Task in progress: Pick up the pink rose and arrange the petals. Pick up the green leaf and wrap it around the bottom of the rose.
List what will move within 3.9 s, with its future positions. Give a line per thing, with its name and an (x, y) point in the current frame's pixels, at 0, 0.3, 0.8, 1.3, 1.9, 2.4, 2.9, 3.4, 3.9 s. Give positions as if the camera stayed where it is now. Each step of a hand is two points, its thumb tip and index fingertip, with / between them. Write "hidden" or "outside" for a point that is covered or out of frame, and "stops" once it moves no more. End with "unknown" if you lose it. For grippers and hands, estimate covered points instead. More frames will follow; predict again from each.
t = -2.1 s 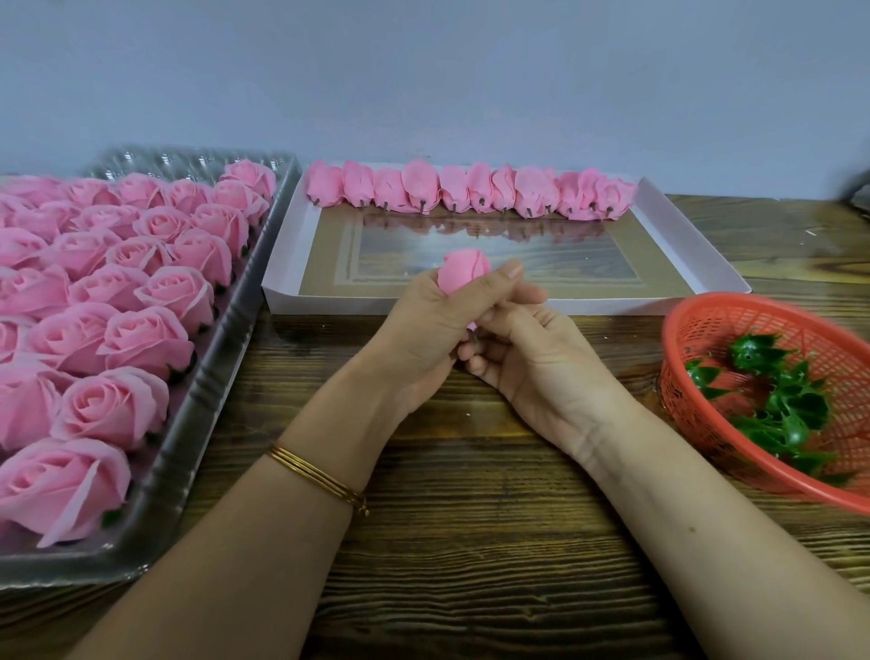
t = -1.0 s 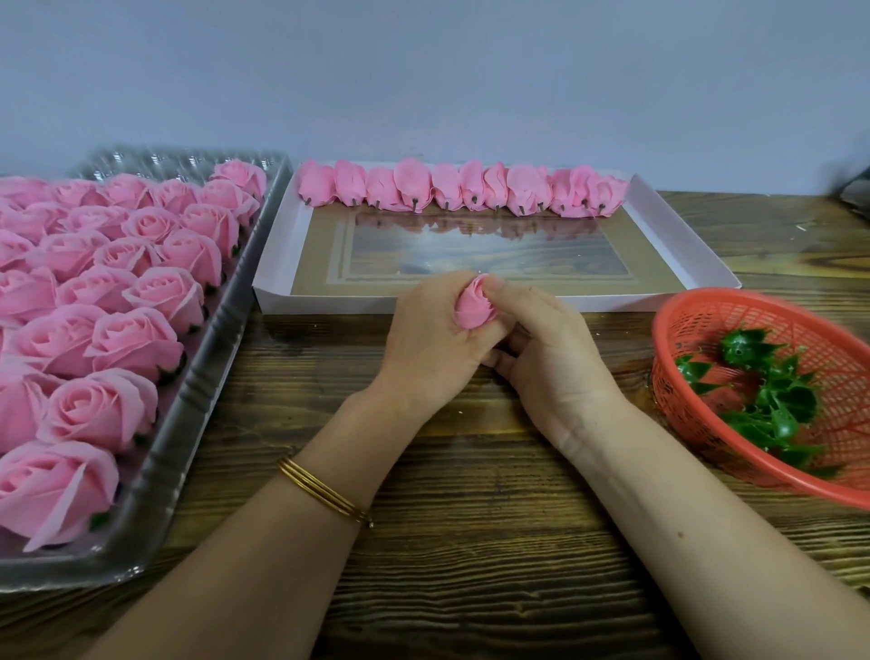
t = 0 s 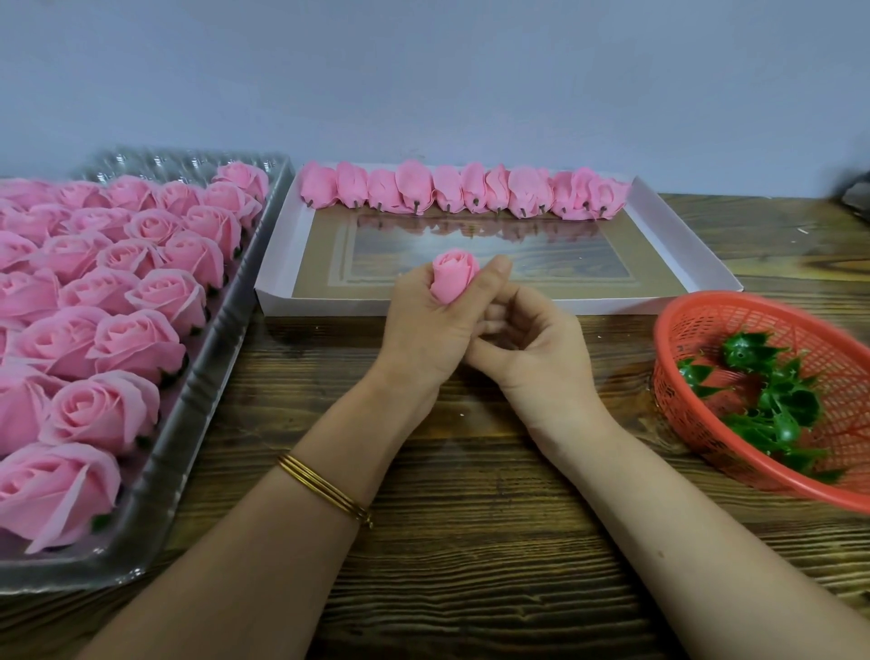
pink rose: (454, 276) (458, 277) (456, 275) (451, 278) (454, 278) (446, 279) (435, 274) stops
left hand: (504, 265)/(486, 293) (513, 268)/(501, 301) (513, 265)/(506, 286) (506, 256)/(518, 303) (510, 254)/(514, 309) (495, 257)/(507, 291) (482, 252)/(481, 298) (479, 249)/(471, 287) (478, 249)/(469, 288)
right hand: (450, 342)/(461, 301) (449, 335)/(457, 304) (451, 337)/(459, 308) (458, 337)/(445, 312) (454, 334)/(446, 319) (455, 339)/(450, 332) (607, 264)/(613, 266) (701, 366)/(683, 342) (681, 397)/(671, 389)

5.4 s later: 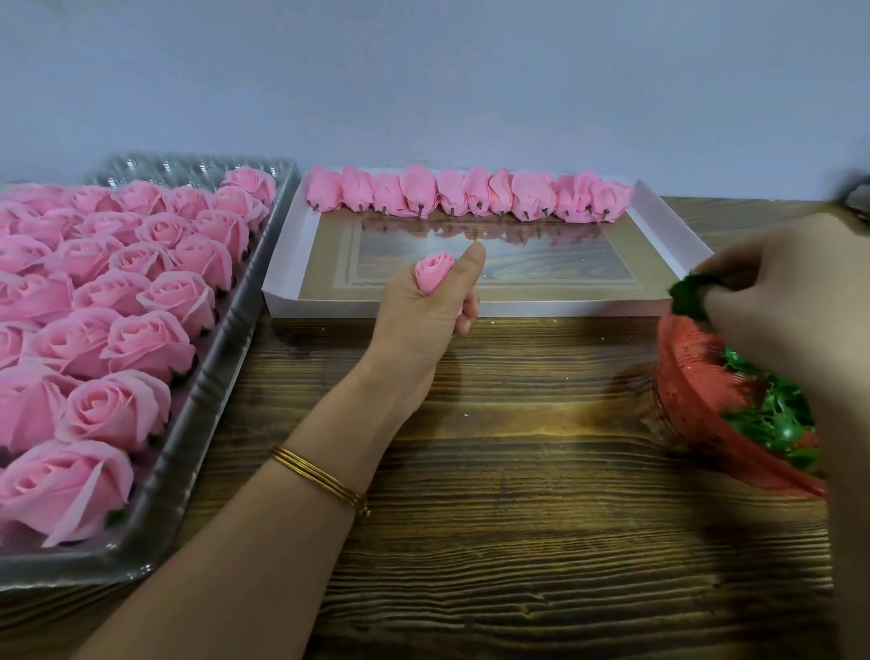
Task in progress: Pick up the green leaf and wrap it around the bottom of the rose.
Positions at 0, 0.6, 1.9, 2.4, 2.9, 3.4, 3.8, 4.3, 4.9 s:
green plastic leaf calyx: (693, 297) (498, 346) (474, 326) (472, 326) (469, 323) (468, 324) (468, 323) (466, 323) (473, 319)
left hand: (481, 253)/(475, 290) (469, 241)/(476, 292) (484, 245)/(481, 302) (482, 248)/(504, 285) (479, 245)/(495, 295) (479, 243)/(501, 293) (479, 243)/(499, 294) (473, 239)/(485, 295) (477, 240)/(491, 297)
right hand: (694, 294)/(675, 280) (504, 350)/(478, 340) (460, 351)/(444, 325) (481, 329)/(450, 312) (468, 331)/(451, 314) (468, 335)/(459, 309) (467, 337)/(462, 311) (465, 338)/(459, 316) (461, 345)/(473, 301)

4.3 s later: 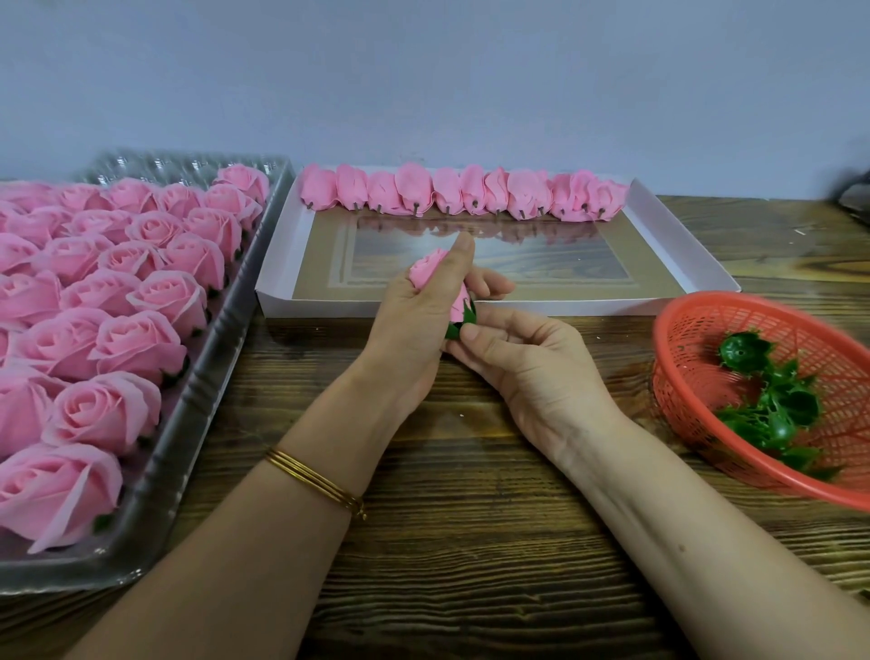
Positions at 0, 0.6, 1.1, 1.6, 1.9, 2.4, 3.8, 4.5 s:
pink rose: (434, 276) (438, 278) (428, 273) (432, 273) (437, 277) (448, 280) (453, 283) (457, 283)
left hand: (469, 238)/(481, 295) (473, 239)/(486, 297) (462, 232)/(481, 289) (465, 232)/(493, 282) (472, 238)/(509, 273) (486, 246)/(521, 275) (494, 247)/(533, 246) (514, 271)/(520, 252)
right hand: (461, 338)/(454, 316) (456, 344)/(469, 300) (466, 328)/(459, 308) (471, 327)/(460, 299) (468, 330)/(464, 294) (464, 337)/(476, 295) (475, 330)/(456, 295) (480, 323)/(479, 315)

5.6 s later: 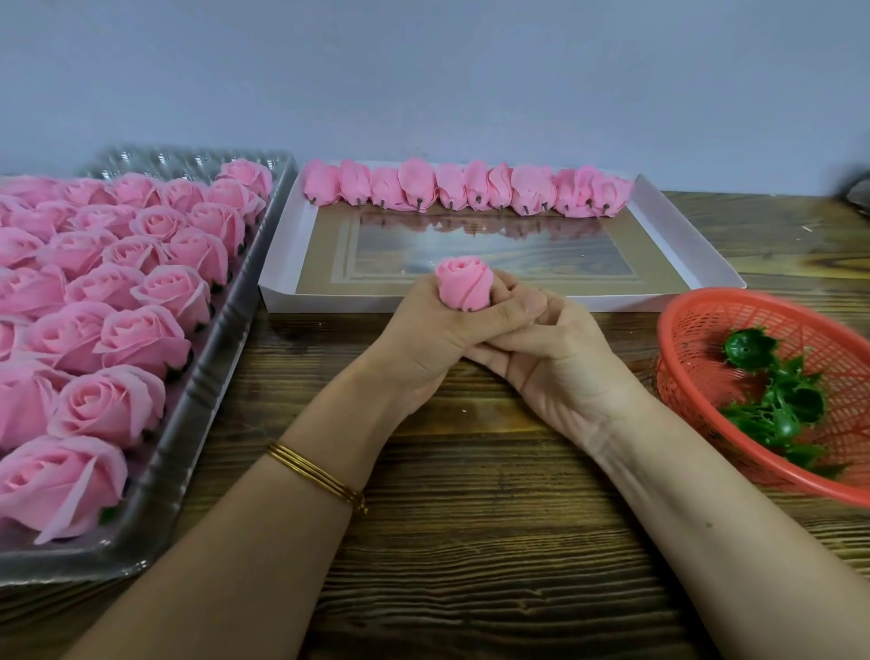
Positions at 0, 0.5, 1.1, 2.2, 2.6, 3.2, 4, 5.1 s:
pink rose: (464, 283) (463, 284) (489, 309) (499, 307) (494, 302) (498, 320) (512, 317) (497, 307)
left hand: (539, 312)/(513, 316) (523, 291)/(520, 293) (535, 314)/(521, 321) (529, 321)/(515, 336) (502, 318)/(501, 342) (521, 316)/(504, 340) (504, 311)/(500, 329) (504, 292)/(500, 330)
right hand: (476, 328)/(470, 283) (490, 338)/(478, 298) (507, 284)/(503, 272) (458, 308)/(460, 272) (457, 308)/(453, 297) (532, 265)/(490, 279) (485, 293)/(472, 293) (466, 295)/(475, 273)

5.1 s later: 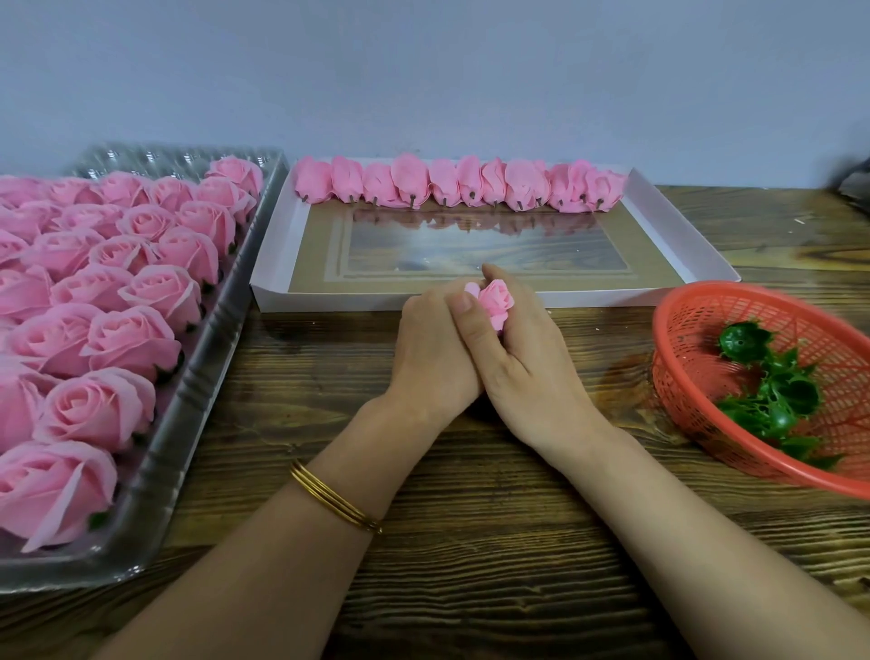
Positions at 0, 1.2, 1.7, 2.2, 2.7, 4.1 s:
pink rose: (492, 303) (493, 323) (507, 313) (500, 313) stops
left hand: (499, 288)/(495, 327) (532, 332)/(531, 333) (521, 317)/(536, 330) (517, 323)/(523, 345) (529, 356)/(528, 344) (528, 358)/(537, 340)
right hand: (461, 292)/(470, 270) (492, 272)/(450, 281) (458, 297)/(445, 274) (461, 302)/(457, 258) (507, 277)/(476, 257) (468, 299)/(439, 274)

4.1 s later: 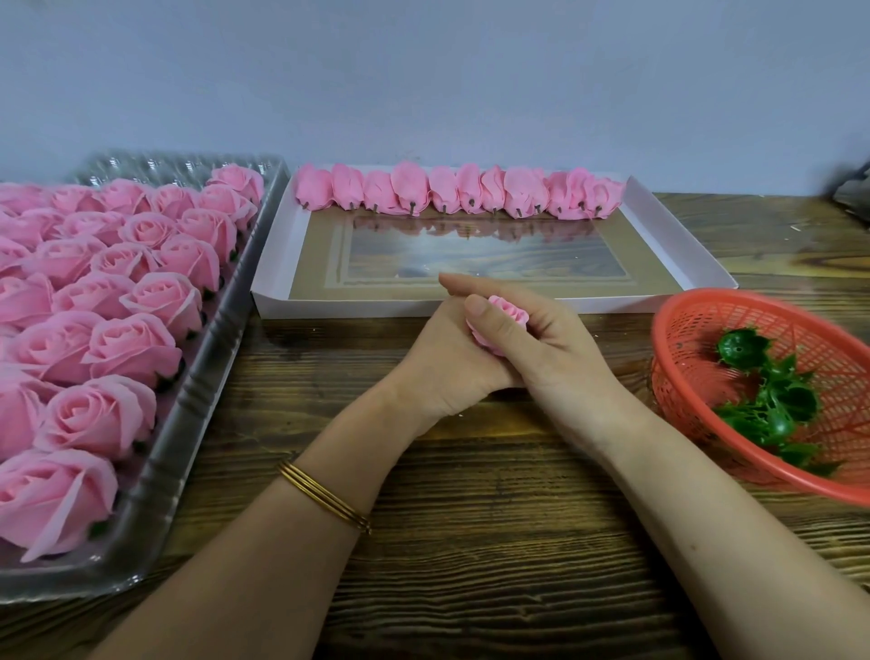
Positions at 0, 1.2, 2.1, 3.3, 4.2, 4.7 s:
pink rose: (499, 321) (482, 311) (493, 322) (490, 323) (453, 286) (443, 276)
left hand: (528, 365)/(537, 347) (518, 360)/(513, 338) (524, 370)/(534, 352) (519, 347)/(529, 337) (515, 312)/(512, 309) (515, 291)/(485, 307)
right hand: (468, 307)/(439, 282) (503, 294)/(475, 301) (502, 283)/(487, 282) (472, 293)/(448, 292) (521, 276)/(487, 277) (465, 323)/(448, 306)

